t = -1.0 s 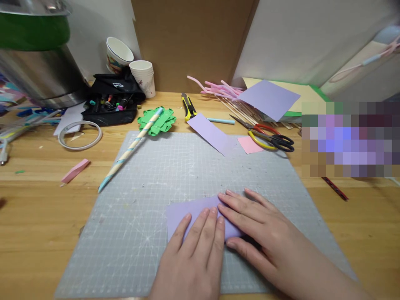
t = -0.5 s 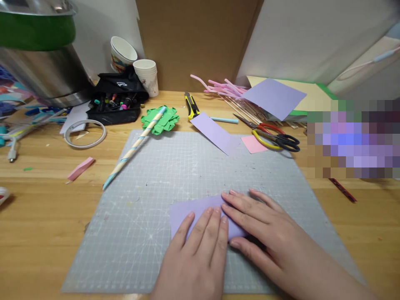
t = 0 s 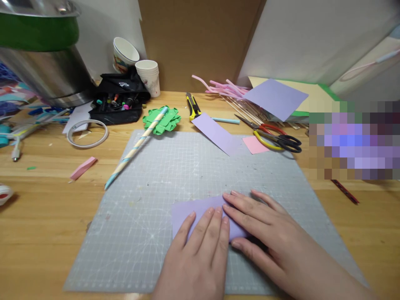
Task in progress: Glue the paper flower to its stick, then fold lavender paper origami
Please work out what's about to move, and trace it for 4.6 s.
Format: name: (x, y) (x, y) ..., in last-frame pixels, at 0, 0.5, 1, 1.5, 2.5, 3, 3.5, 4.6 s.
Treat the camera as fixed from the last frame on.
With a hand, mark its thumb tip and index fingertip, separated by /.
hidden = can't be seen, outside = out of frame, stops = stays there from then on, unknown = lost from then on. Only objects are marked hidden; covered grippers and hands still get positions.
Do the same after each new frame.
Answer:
left hand: (224, 250)/(228, 221) (219, 253)/(229, 222) (216, 248)/(228, 221) (217, 250)/(228, 222) (217, 251)/(229, 222) (216, 252)/(228, 221) (219, 250)/(227, 220) (220, 253)/(231, 222)
right hand: (238, 234)/(222, 207) (261, 247)/(244, 251) (259, 231)/(245, 224) (270, 218)/(265, 213) (267, 216)/(262, 212) (266, 216)/(262, 211) (265, 216)/(262, 212) (259, 245)/(244, 229)

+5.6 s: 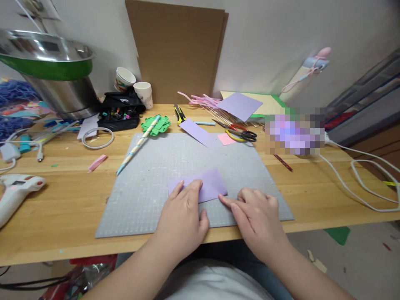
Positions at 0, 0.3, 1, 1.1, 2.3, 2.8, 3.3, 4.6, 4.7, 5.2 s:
folded lavender origami paper: (197, 188) (198, 188) (197, 186) (197, 187) (195, 189) (195, 189) (196, 187) (215, 183) (210, 175) (202, 172)
left hand: (201, 209)/(204, 183) (204, 214)/(218, 196) (194, 215)/(206, 202) (193, 216)/(202, 203) (175, 224)/(186, 206) (167, 218)/(169, 225) (190, 215)/(200, 200) (212, 172)/(209, 174) (205, 165)/(199, 168) (194, 161)/(192, 162)
right hand: (233, 204)/(220, 197) (242, 199)/(229, 193) (234, 203)/(220, 194) (234, 203)/(220, 194) (227, 195)/(225, 206) (228, 194)/(224, 203) (209, 211)/(199, 201) (231, 139)/(195, 146) (223, 133)/(192, 144) (199, 164)/(199, 165)

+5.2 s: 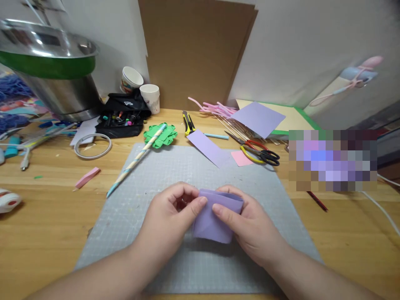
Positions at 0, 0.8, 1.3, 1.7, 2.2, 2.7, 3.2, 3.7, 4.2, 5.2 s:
folded lavender origami paper: (216, 217) (220, 221) (221, 222) (220, 222) (221, 223) (224, 223) (227, 229) (226, 226) (217, 221) (220, 222)
left hand: (206, 199)/(202, 198) (210, 202)/(213, 198) (211, 202)/(215, 198) (213, 203)/(216, 203) (212, 204)/(214, 202) (215, 206)/(214, 196) (212, 199)/(212, 201) (210, 194)/(212, 198) (204, 197)/(201, 206) (202, 198)/(199, 206)
right hand: (213, 206)/(212, 202) (213, 206)/(219, 211) (213, 207)/(220, 210) (213, 206)/(221, 211) (213, 208)/(222, 213) (216, 206)/(222, 206) (218, 206)/(221, 207) (219, 208)/(224, 209) (214, 204)/(218, 206) (217, 197)/(221, 209)

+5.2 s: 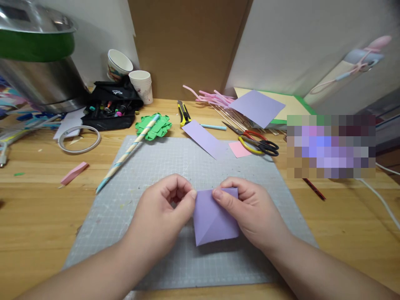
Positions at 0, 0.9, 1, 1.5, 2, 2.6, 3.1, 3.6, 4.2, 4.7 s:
folded lavender origami paper: (216, 217) (211, 220) (210, 217) (205, 213) (207, 212) (207, 212) (215, 227) (213, 259) (222, 270) (205, 253)
left hand: (197, 192)/(194, 200) (203, 198)/(205, 207) (200, 194)/(202, 204) (195, 190)/(196, 201) (196, 202)/(199, 208) (194, 199)/(197, 206) (201, 204)/(195, 209) (206, 220)/(192, 234) (207, 222)/(194, 237) (200, 205)/(184, 218)
right hand: (212, 190)/(218, 203) (207, 199)/(209, 206) (212, 193)/(211, 196) (215, 187)/(213, 196) (208, 196)/(209, 199) (223, 187)/(217, 192) (216, 186)/(223, 199) (208, 215)/(216, 224) (210, 220)/(218, 225) (212, 217)/(217, 221)

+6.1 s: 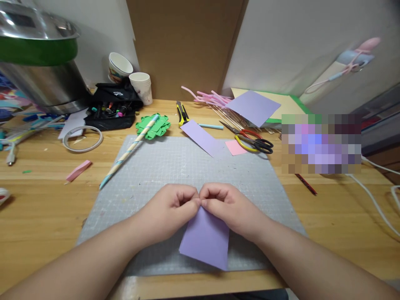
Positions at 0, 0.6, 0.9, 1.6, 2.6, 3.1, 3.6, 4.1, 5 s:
folded lavender origami paper: (206, 237) (182, 198) (201, 199) (204, 216) (203, 177) (197, 169) (199, 170) (200, 178) (205, 185)
left hand: (203, 203)/(190, 217) (175, 169)/(167, 180) (187, 173)/(181, 189) (185, 196)/(182, 203) (198, 181)/(190, 189) (197, 180)/(187, 195) (199, 181)/(189, 196) (199, 203)/(194, 205) (187, 191)/(197, 194)
right hand: (201, 207)/(206, 211) (219, 189)/(223, 193) (211, 176)/(210, 186) (204, 190)/(206, 201) (196, 196)/(198, 205) (203, 190)/(215, 195) (206, 182)/(207, 189) (195, 195)/(207, 206) (217, 174)/(219, 202)

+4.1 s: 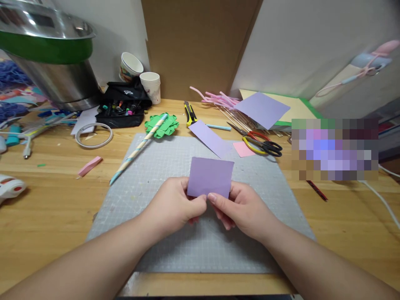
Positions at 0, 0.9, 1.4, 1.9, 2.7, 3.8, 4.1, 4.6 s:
folded lavender origami paper: (210, 178) (217, 184) (212, 212) (214, 218) (195, 184) (221, 182) (202, 170) (194, 171)
left hand: (208, 202)/(204, 204) (200, 189)/(211, 193) (217, 198)/(206, 204) (212, 195)/(208, 211) (181, 161)/(178, 177) (205, 187)/(213, 178) (195, 167)/(194, 162) (188, 167)/(186, 159)
right hand: (206, 194)/(216, 206) (228, 174)/(231, 202) (217, 192)/(224, 187) (217, 197)/(237, 193) (231, 174)/(246, 172) (238, 163)/(216, 185) (215, 183)/(216, 165) (204, 210)/(196, 179)

